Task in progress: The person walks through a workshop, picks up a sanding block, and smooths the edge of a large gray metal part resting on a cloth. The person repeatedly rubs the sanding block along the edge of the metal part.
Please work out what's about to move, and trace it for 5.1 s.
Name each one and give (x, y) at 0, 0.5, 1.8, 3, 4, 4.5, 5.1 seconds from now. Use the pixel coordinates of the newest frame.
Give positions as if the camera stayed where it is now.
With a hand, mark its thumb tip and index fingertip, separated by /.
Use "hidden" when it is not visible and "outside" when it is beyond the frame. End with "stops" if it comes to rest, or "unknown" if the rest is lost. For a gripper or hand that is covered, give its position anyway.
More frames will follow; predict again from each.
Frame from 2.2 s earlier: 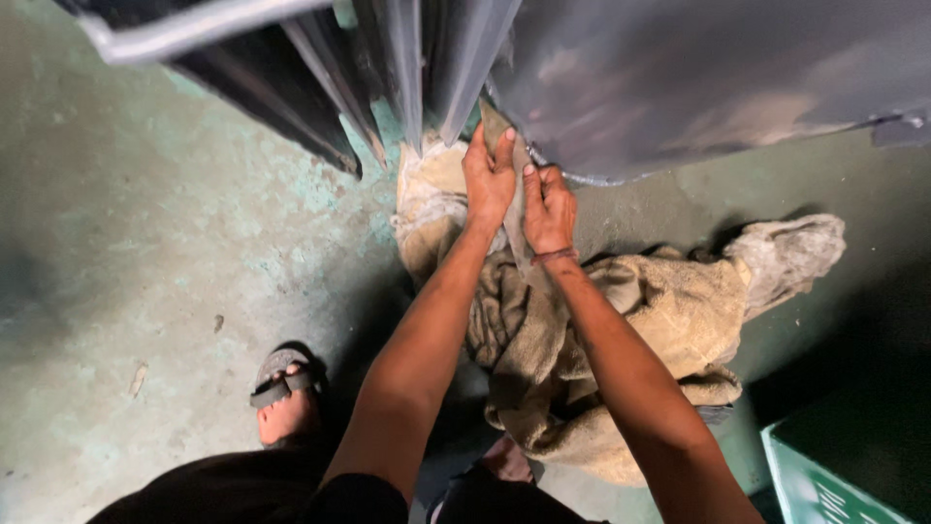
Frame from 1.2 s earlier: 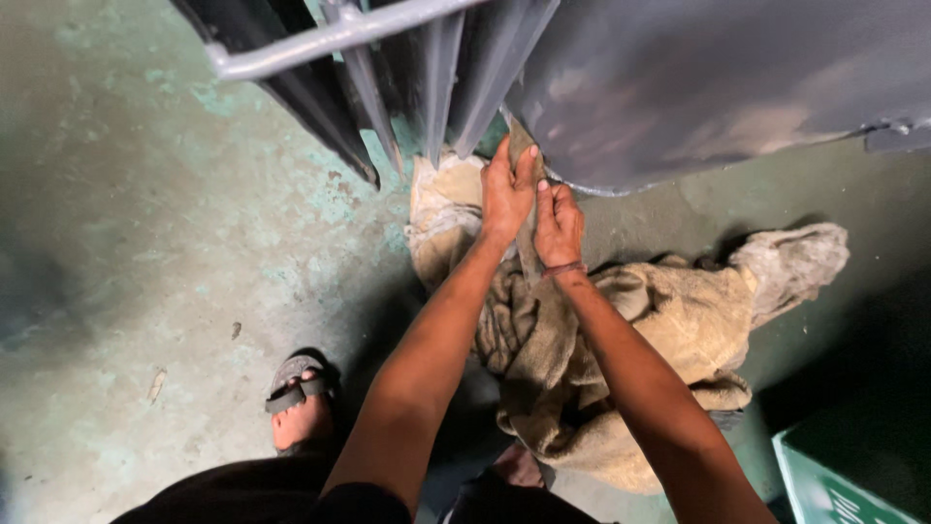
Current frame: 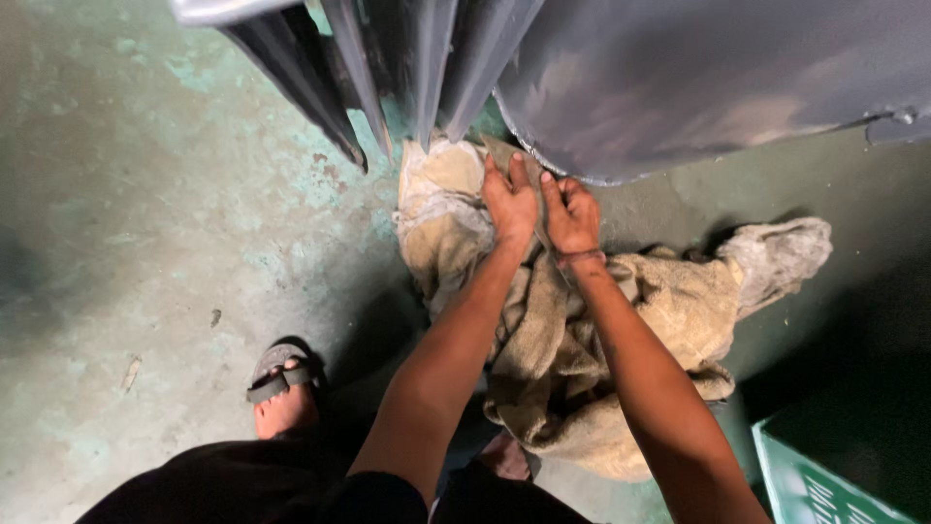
flat gray-brown sanding strip: (537, 199) (547, 196) (518, 184) (522, 190) (520, 193) (530, 191) (529, 188)
left hand: (519, 149)/(503, 143) (521, 152)/(500, 146) (506, 131)/(510, 129) (508, 140)/(510, 136) (504, 141)/(507, 137) (508, 134)/(510, 136) (511, 131)/(515, 136)
right hand: (546, 175)/(553, 200) (554, 175)/(557, 201) (528, 164)/(537, 184) (533, 166)/(542, 184) (533, 168)/(543, 187) (538, 164)/(552, 179) (539, 166)/(554, 180)

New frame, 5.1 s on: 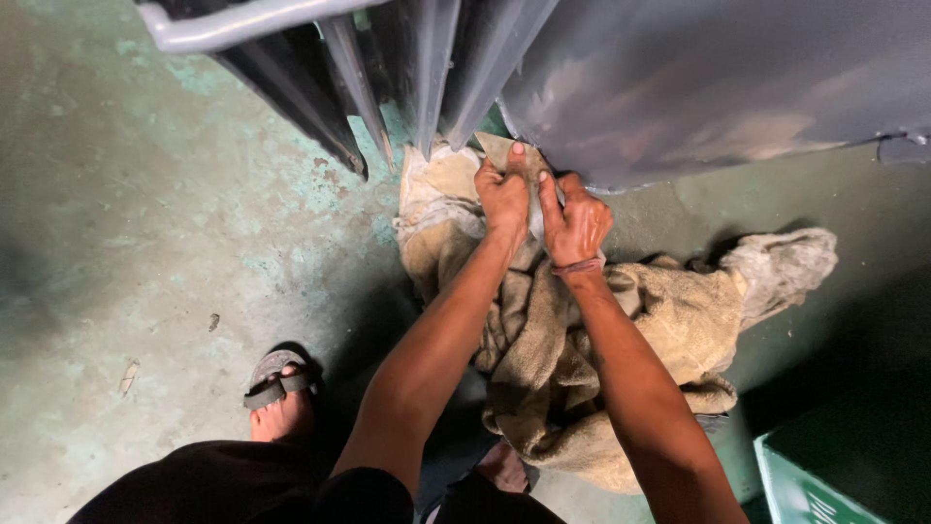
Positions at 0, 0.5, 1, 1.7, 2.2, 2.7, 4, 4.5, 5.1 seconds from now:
left hand: (517, 142)/(521, 146) (509, 143)/(511, 141) (510, 138)/(515, 139) (509, 133)/(511, 131) (509, 144)/(512, 139) (514, 133)/(518, 134) (519, 138)/(522, 142) (518, 138)/(525, 143) (504, 140)/(503, 131)
right hand: (544, 177)/(559, 191) (535, 173)/(546, 199) (534, 175)/(544, 192) (529, 172)/(541, 188) (539, 175)/(550, 197) (543, 170)/(555, 185) (546, 176)/(560, 189) (543, 177)/(555, 190) (533, 174)/(542, 208)

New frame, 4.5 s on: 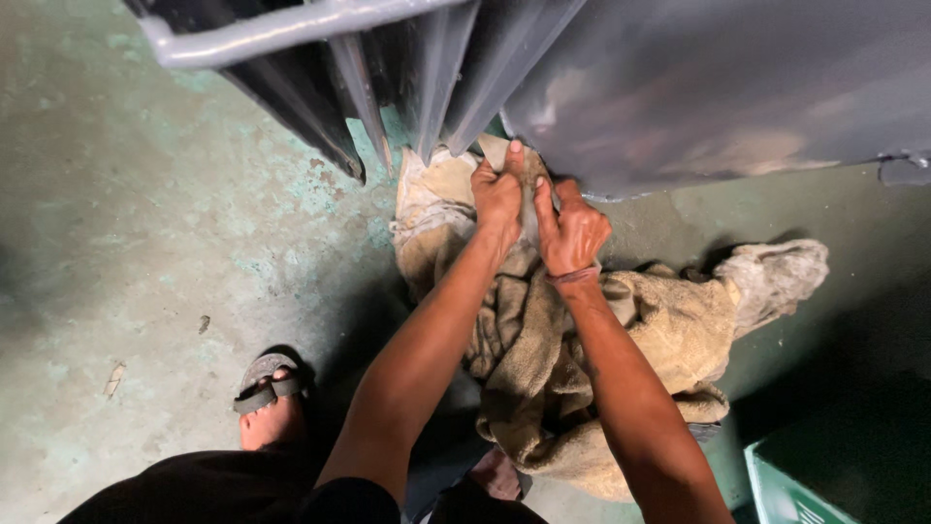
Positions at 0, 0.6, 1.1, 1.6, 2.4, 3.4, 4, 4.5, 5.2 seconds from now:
flat gray-brown sanding strip: (529, 199) (517, 202) (523, 202) (523, 200) (521, 197) (530, 202) (528, 206) (534, 205) (540, 234)
left hand: (516, 142)/(523, 148) (502, 144)/(501, 136) (509, 141)/(511, 136) (512, 141)/(514, 136) (505, 135)/(504, 126) (515, 141)/(519, 143) (513, 146)/(515, 150) (523, 149)/(526, 155) (520, 174)/(526, 181)
right hand: (541, 183)/(552, 196) (530, 179)/(539, 213) (537, 179)/(547, 203) (537, 177)/(547, 198) (531, 170)/(541, 193) (542, 176)/(549, 202) (540, 183)/(549, 207) (547, 185)/(559, 206) (542, 199)/(554, 226)

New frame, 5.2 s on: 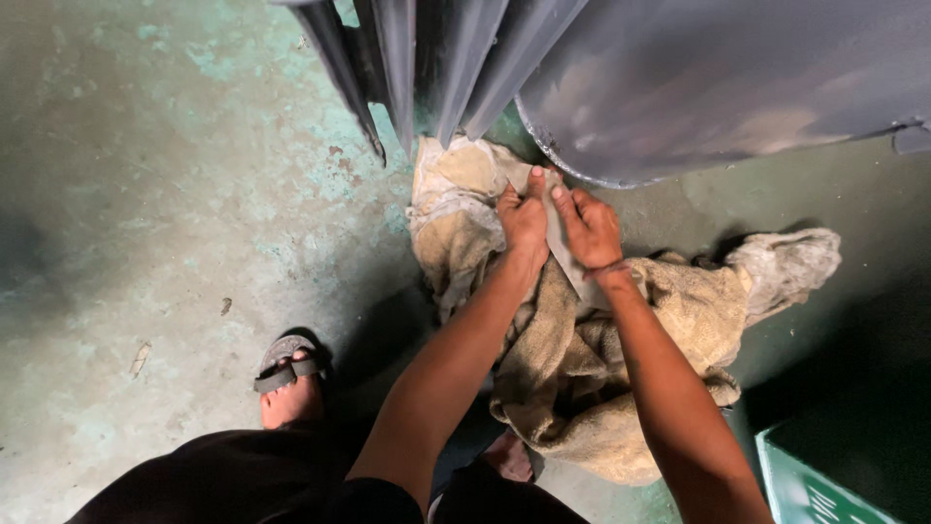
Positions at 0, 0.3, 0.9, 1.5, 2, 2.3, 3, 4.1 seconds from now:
flat gray-brown sanding strip: (554, 226) (558, 207) (559, 206) (557, 201) (562, 208) (557, 209) (559, 211) (535, 197)
left hand: (535, 167)/(540, 174) (533, 150)/(537, 156) (536, 146)/(542, 153) (538, 143)/(542, 146) (538, 144)/(541, 154) (542, 152)/(540, 157) (538, 157)/(538, 166) (524, 142)/(525, 143)
right hand: (557, 191)/(568, 218) (559, 170)/(564, 198) (560, 172)/(569, 195) (563, 170)/(573, 187) (564, 175)/(569, 203) (565, 176)/(569, 202) (562, 178)/(550, 199) (547, 165)/(556, 185)

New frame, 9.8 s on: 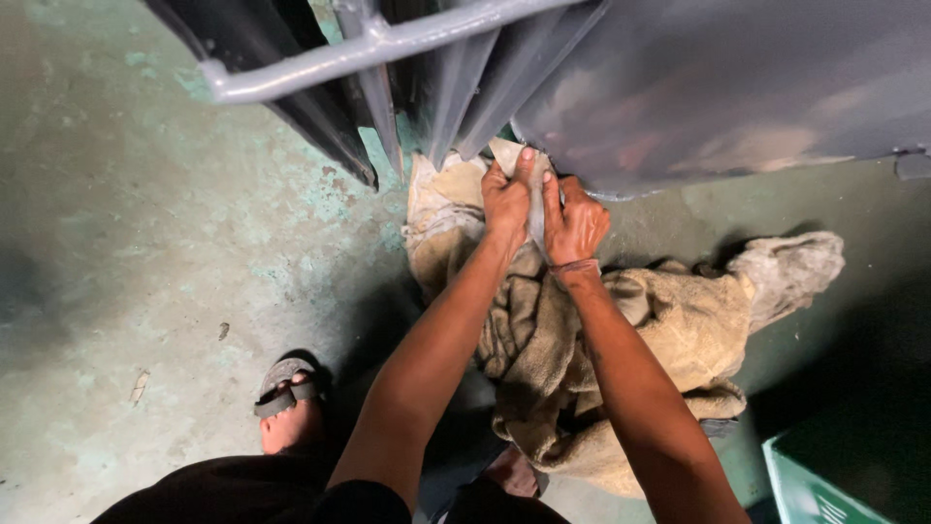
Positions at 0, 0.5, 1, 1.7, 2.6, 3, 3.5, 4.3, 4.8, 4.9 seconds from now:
left hand: (529, 147)/(532, 146) (526, 151)/(529, 150) (524, 146)/(527, 146) (515, 147)/(518, 141) (522, 137)/(519, 147) (516, 139)/(507, 131) (524, 140)/(521, 133) (534, 145)/(536, 142) stops

